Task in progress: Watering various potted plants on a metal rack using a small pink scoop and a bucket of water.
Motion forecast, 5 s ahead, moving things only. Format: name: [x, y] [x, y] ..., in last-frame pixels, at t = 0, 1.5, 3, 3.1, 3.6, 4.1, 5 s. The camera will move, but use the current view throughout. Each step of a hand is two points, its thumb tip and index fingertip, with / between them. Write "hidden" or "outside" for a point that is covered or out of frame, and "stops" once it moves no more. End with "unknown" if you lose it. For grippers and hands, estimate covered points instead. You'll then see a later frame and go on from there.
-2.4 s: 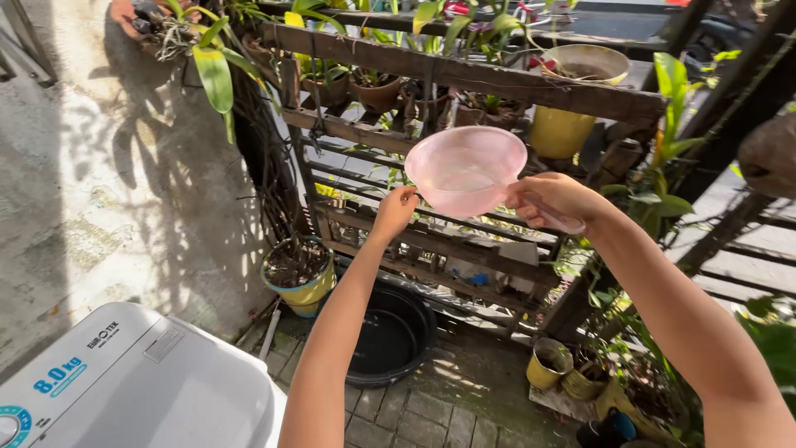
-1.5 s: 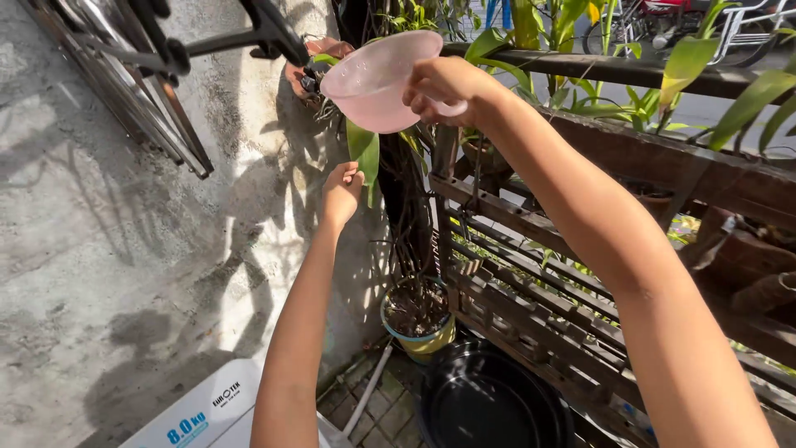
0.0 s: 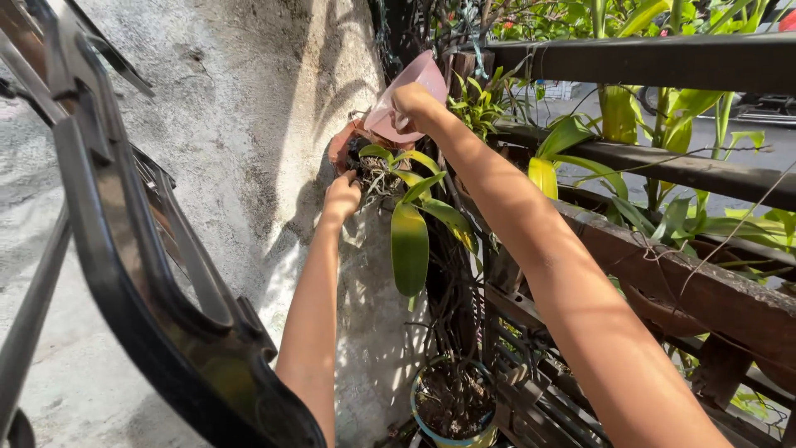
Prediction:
pink plastic scoop with handle: [407, 97] [413, 70] outside outside outside [560, 1] [561, 8]
left hand: [356, 181]/[353, 169] [368, 165]/[368, 151] [478, 114]/[488, 100] [471, 112]/[481, 100] [489, 97]/[492, 89] [490, 119]/[493, 114] [501, 134]/[503, 135]
right hand: [397, 103]/[394, 104] [400, 83]/[395, 90] [505, 37]/[508, 23] [511, 41]/[515, 27] [507, 56]/[516, 49] [526, 55]/[524, 48] [535, 37]/[529, 50]

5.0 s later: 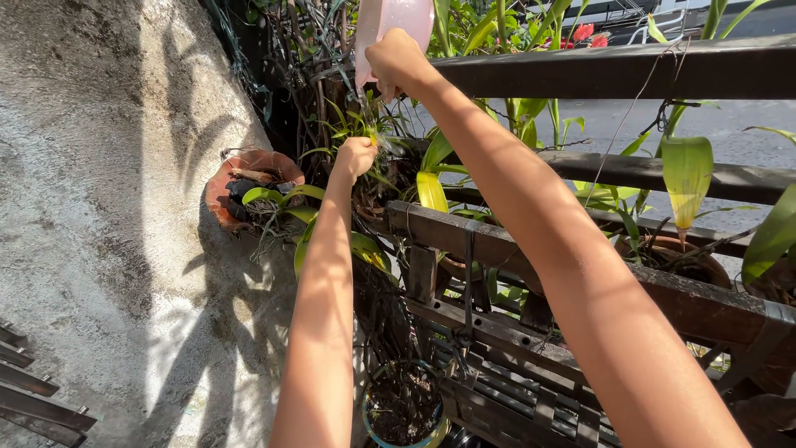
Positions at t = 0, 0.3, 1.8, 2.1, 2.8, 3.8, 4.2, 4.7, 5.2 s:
pink plastic scoop with handle: [394, 27] [361, 55] outside hidden outside outside outside outside [466, 396]
left hand: [375, 148]/[378, 147] [363, 159]/[366, 151] unknown
right hand: [378, 56]/[376, 69] [373, 40]/[374, 49] outside outside outside outside outside outside [514, 417]/[528, 437]

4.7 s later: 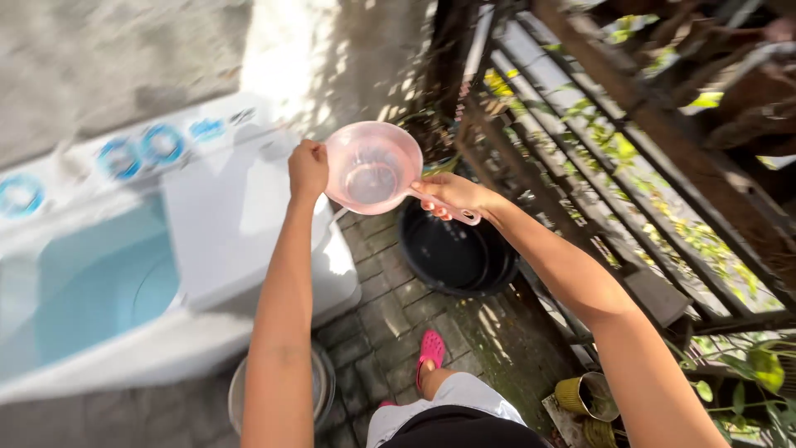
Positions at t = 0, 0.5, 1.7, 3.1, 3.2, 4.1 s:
pink plastic scoop with handle: [372, 168] [457, 123] [421, 91] [422, 97] [422, 99] [437, 92]
left hand: [322, 146]/[320, 149] [419, 121]/[416, 112] [406, 85]/[402, 81] [408, 92]/[408, 89] [408, 95]/[408, 92] [413, 100]/[415, 96]
right hand: [414, 185]/[416, 199] [478, 139]/[478, 158] [434, 98]/[427, 104] [432, 100]/[425, 106] [431, 100]/[425, 106] [435, 98]/[432, 106]

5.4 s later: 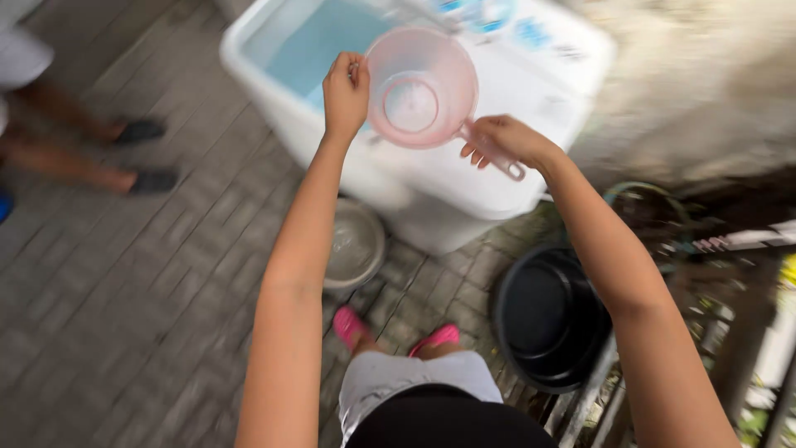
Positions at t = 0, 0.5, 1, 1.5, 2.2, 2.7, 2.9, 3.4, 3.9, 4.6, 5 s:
pink plastic scoop with handle: [420, 88] [304, 195] [345, 248] [354, 262] [318, 200] [297, 130] [339, 97] [727, 183] outside hidden hidden
left hand: [363, 59]/[361, 64] [264, 206]/[259, 198] [344, 277]/[333, 270] [346, 285]/[332, 276] [300, 223]/[285, 216] [249, 118]/[248, 115] [289, 64]/[291, 62] [688, 94]/[694, 100] outside outside unknown
right hand: [474, 125]/[464, 140] [340, 196]/[349, 209] [363, 253]/[370, 253] [364, 265]/[367, 262] [342, 209]/[354, 223] [333, 141]/[339, 159] [373, 122]/[370, 141] [756, 263]/[720, 282] outside unknown

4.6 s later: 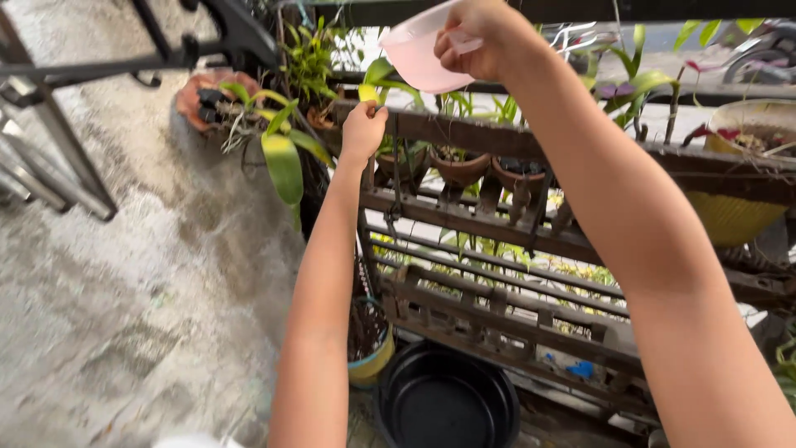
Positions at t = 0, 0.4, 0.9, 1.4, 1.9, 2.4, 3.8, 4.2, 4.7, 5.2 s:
pink plastic scoop with handle: [429, 47] [441, 28] [441, 40] [428, 48] [480, 9] [547, 4] [564, 8] [629, 14] [619, 17] [615, 5]
left hand: [384, 108]/[373, 103] [390, 76]/[385, 69] [400, 88]/[402, 93] [394, 68]/[402, 74] [445, 50]/[451, 59] [480, 54]/[483, 63] [494, 50]/[498, 41] [554, 91]/[553, 91] [536, 93]/[535, 105] [548, 84]/[551, 90]
right hand: [445, 29]/[447, 29] [439, 19]/[443, 14] [421, 38]/[420, 37] [429, 30]/[430, 30] outside [520, 6]/[527, 2] outside [604, 15]/[609, 13] [599, 18]/[597, 20] outside/[628, 1]

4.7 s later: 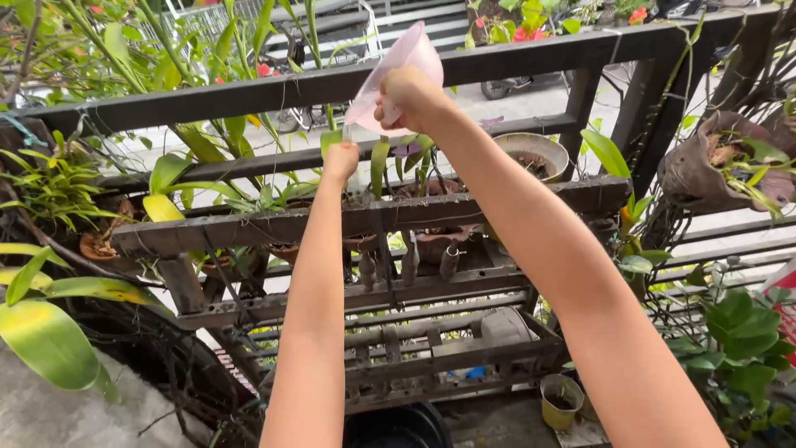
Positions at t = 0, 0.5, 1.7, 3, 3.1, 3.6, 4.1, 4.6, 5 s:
pink plastic scoop with handle: [398, 81] [391, 74] [492, 72] [551, 68] [570, 67] [597, 58] [591, 48] [617, 66] [710, 89]
left hand: [355, 145]/[359, 155] [363, 137]/[367, 141] [436, 136]/[438, 140] [486, 115]/[487, 113] [495, 116]/[497, 111] [508, 128]/[506, 126] [503, 103]/[494, 122] [541, 112]/[543, 111] [624, 137]/[624, 120]
right hand: [382, 84]/[382, 85] [403, 68]/[400, 70] [484, 90]/[482, 94] [549, 77]/[549, 80] [561, 82]/[561, 85] [582, 87]/[578, 94] [584, 76]/[576, 86] [620, 78]/[617, 82] [710, 98]/[705, 103]

